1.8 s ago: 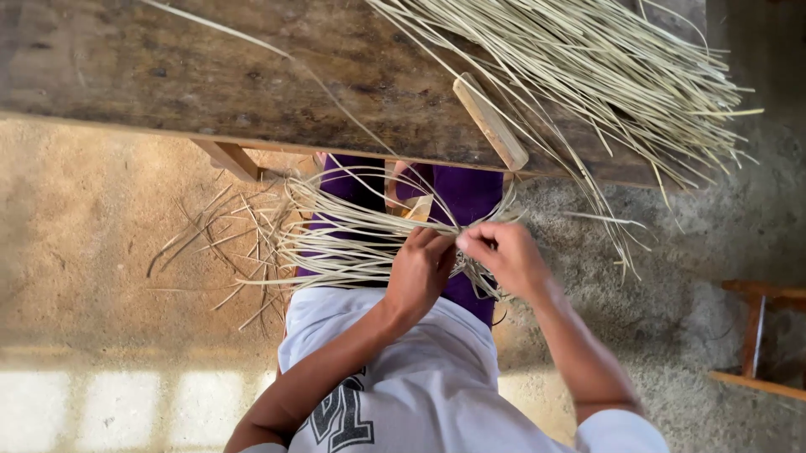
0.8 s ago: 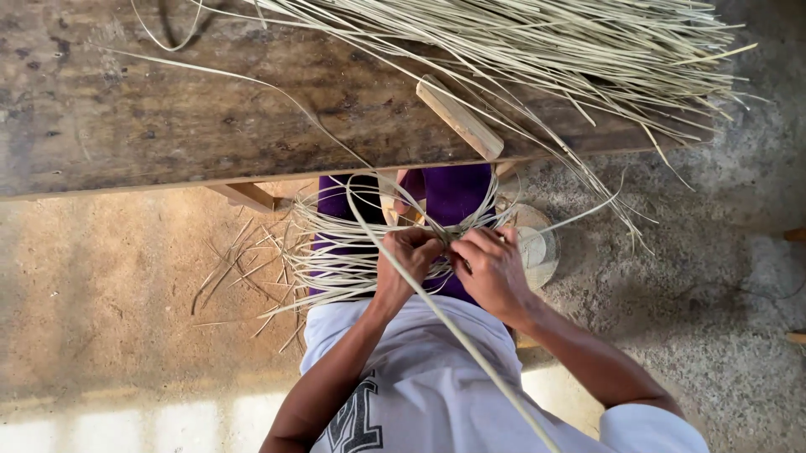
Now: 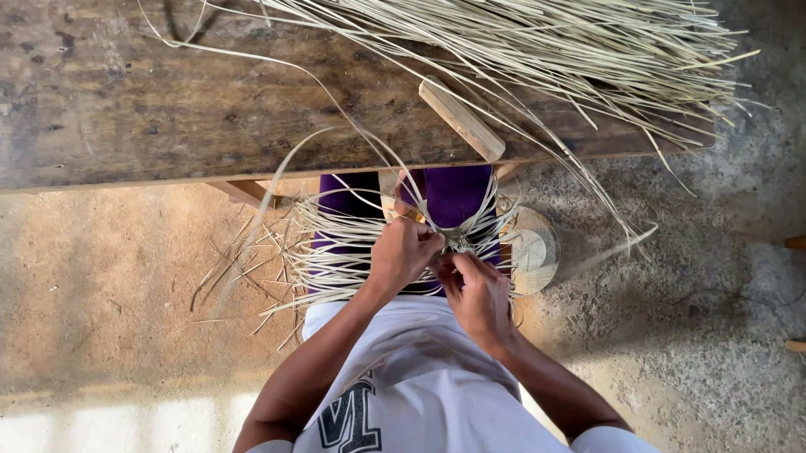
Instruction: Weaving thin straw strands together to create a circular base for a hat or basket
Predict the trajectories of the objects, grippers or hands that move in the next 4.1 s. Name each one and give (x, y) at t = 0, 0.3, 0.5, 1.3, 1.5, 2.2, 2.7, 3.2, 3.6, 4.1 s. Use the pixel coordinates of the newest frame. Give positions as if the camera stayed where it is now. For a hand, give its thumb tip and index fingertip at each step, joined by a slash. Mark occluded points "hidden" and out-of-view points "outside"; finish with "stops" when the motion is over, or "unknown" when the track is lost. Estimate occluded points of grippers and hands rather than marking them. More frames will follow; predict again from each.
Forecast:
left hand: (442, 240)/(438, 243) (439, 245)/(436, 250) (439, 245)/(433, 253) (437, 246)/(433, 257) (436, 245)/(433, 256) (441, 251)/(437, 260) (442, 249)/(438, 257) (448, 248)/(443, 258) (435, 245)/(418, 262) (437, 248)/(441, 252)
right hand: (435, 268)/(439, 264) (423, 268)/(441, 273) (422, 268)/(446, 276) (479, 258)/(476, 255) (453, 271)/(451, 274) (419, 281)/(420, 288) (450, 270)/(451, 274) (476, 255)/(477, 255) (617, 243)/(616, 242) (458, 278)/(457, 277)

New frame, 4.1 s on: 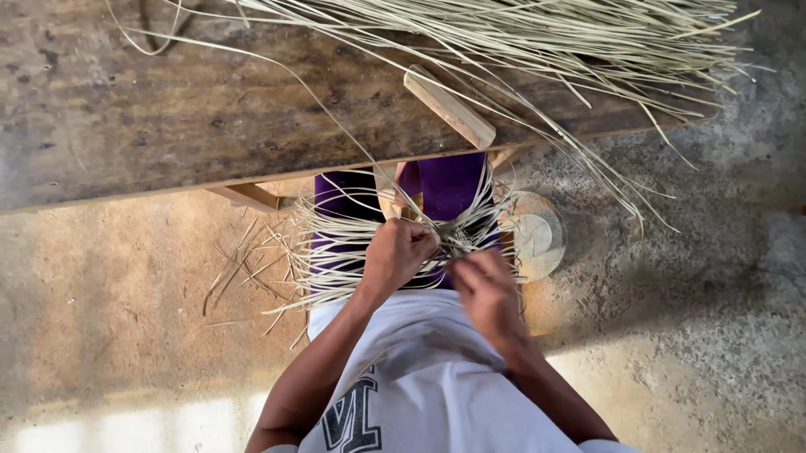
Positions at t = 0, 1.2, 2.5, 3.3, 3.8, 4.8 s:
partly woven straw base with loose strands: (447, 237) (442, 237) (453, 235) (456, 241) (457, 247) (461, 253)
left hand: (431, 241)/(435, 245) (439, 240)/(440, 242) (445, 243)/(440, 246) (446, 251)/(436, 262) (442, 247)/(443, 261) (440, 259)/(441, 272)
right hand: (454, 269)/(452, 268) (403, 270)/(409, 282) (465, 246)/(466, 244) (486, 246)/(474, 236) (458, 263)/(457, 271) (460, 276)/(455, 271)

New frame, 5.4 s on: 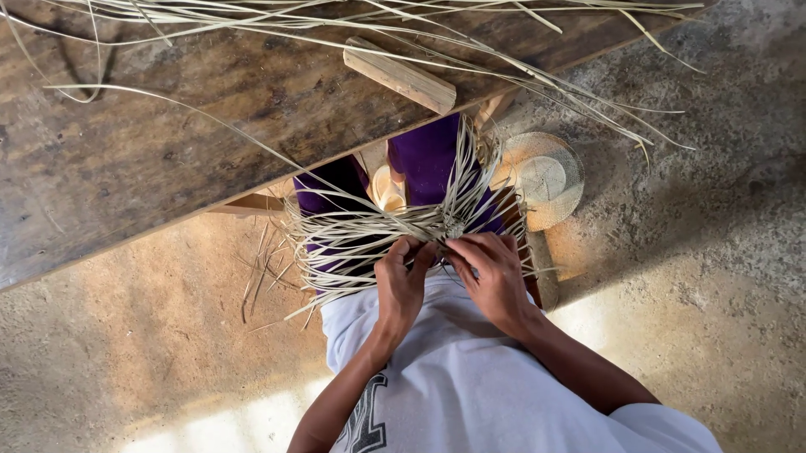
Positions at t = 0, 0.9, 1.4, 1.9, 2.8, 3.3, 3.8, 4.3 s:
left hand: (433, 243)/(432, 253) (429, 248)/(422, 262) (423, 257)/(424, 263) (424, 247)/(422, 262) (445, 228)/(433, 252) (433, 237)/(431, 249) (426, 236)/(428, 234) (454, 229)/(455, 229)
right hand: (451, 253)/(445, 242) (436, 263)/(441, 265) (436, 261)/(437, 263) (433, 264)/(440, 268) (438, 237)/(439, 237) (429, 239)/(432, 241) (327, 308)/(349, 309) (345, 307)/(356, 326)

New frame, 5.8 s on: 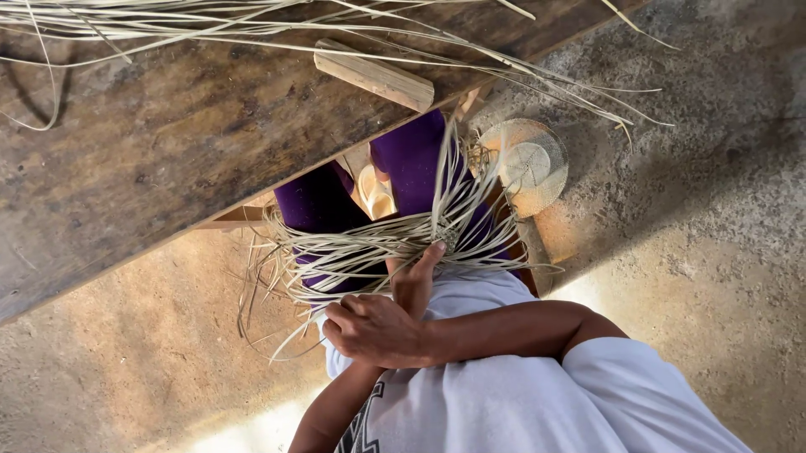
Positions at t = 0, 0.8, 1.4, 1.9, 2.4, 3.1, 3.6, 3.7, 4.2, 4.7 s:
partly woven straw base with loose strands: (440, 237) (420, 238) (419, 246) (425, 246) (423, 245) (413, 244) (417, 246) (417, 246) (418, 242) (427, 240)
left hand: (428, 268)/(434, 249) (428, 270)/(414, 247) (403, 268)/(398, 274) (410, 259)/(409, 267) (412, 259)/(411, 265) (405, 260)/(407, 267) (409, 260)/(405, 267) (411, 261)/(399, 258) (414, 262)/(410, 265) (412, 258)/(411, 264)
right hand: (334, 317)/(341, 332) (422, 239)/(424, 239) (423, 245)/(424, 245) (424, 249)/(436, 246) (425, 253)/(436, 248) (417, 259)/(432, 253) (415, 261)/(431, 255) (417, 260)/(433, 253) (415, 254)/(434, 245) (446, 224)/(444, 223)

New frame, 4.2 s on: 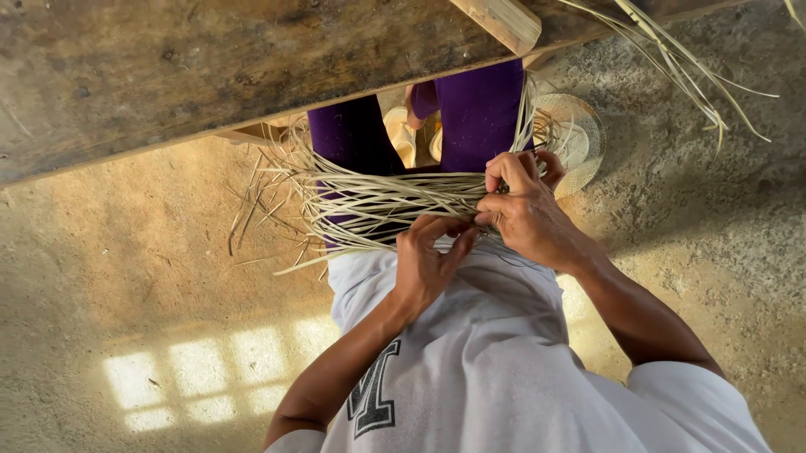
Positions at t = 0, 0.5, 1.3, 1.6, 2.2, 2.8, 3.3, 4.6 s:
left hand: (474, 228)/(467, 231) (468, 223)/(463, 230) (465, 227)/(466, 229) (465, 224)/(466, 233) (458, 217)/(459, 229) (467, 217)/(468, 223) stops
right hand: (469, 219)/(491, 214) (529, 196)/(525, 194) (483, 236)/(470, 246) (482, 238)/(470, 245) (503, 268)/(495, 271) (483, 239)/(485, 242) (477, 218)/(471, 220) (484, 236)/(484, 230)

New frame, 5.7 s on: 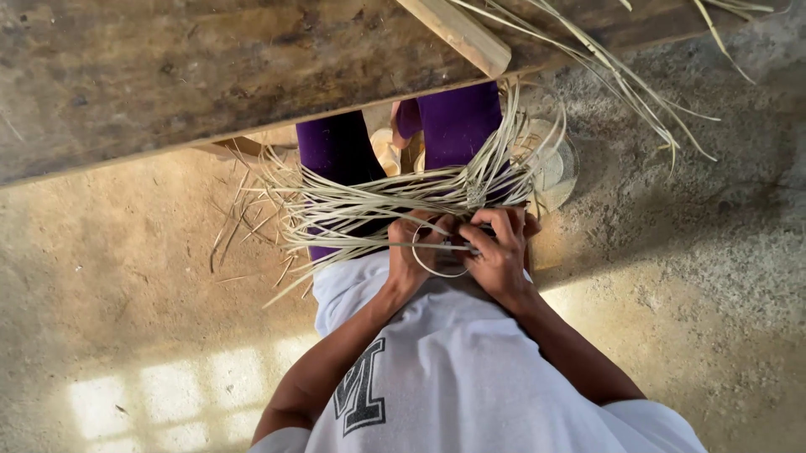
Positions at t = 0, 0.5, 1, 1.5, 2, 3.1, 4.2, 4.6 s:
partly woven straw base with loose strands: (470, 199) (467, 198) (465, 200) (467, 201) (467, 197) (463, 198) (455, 197) (453, 199)
right hand: (461, 234)/(463, 232) (471, 224)/(470, 218) (478, 201)/(465, 204) (464, 207)/(465, 201) (480, 215)/(471, 214) (463, 221)/(462, 222) (454, 225)/(454, 237) (456, 210)/(447, 212)

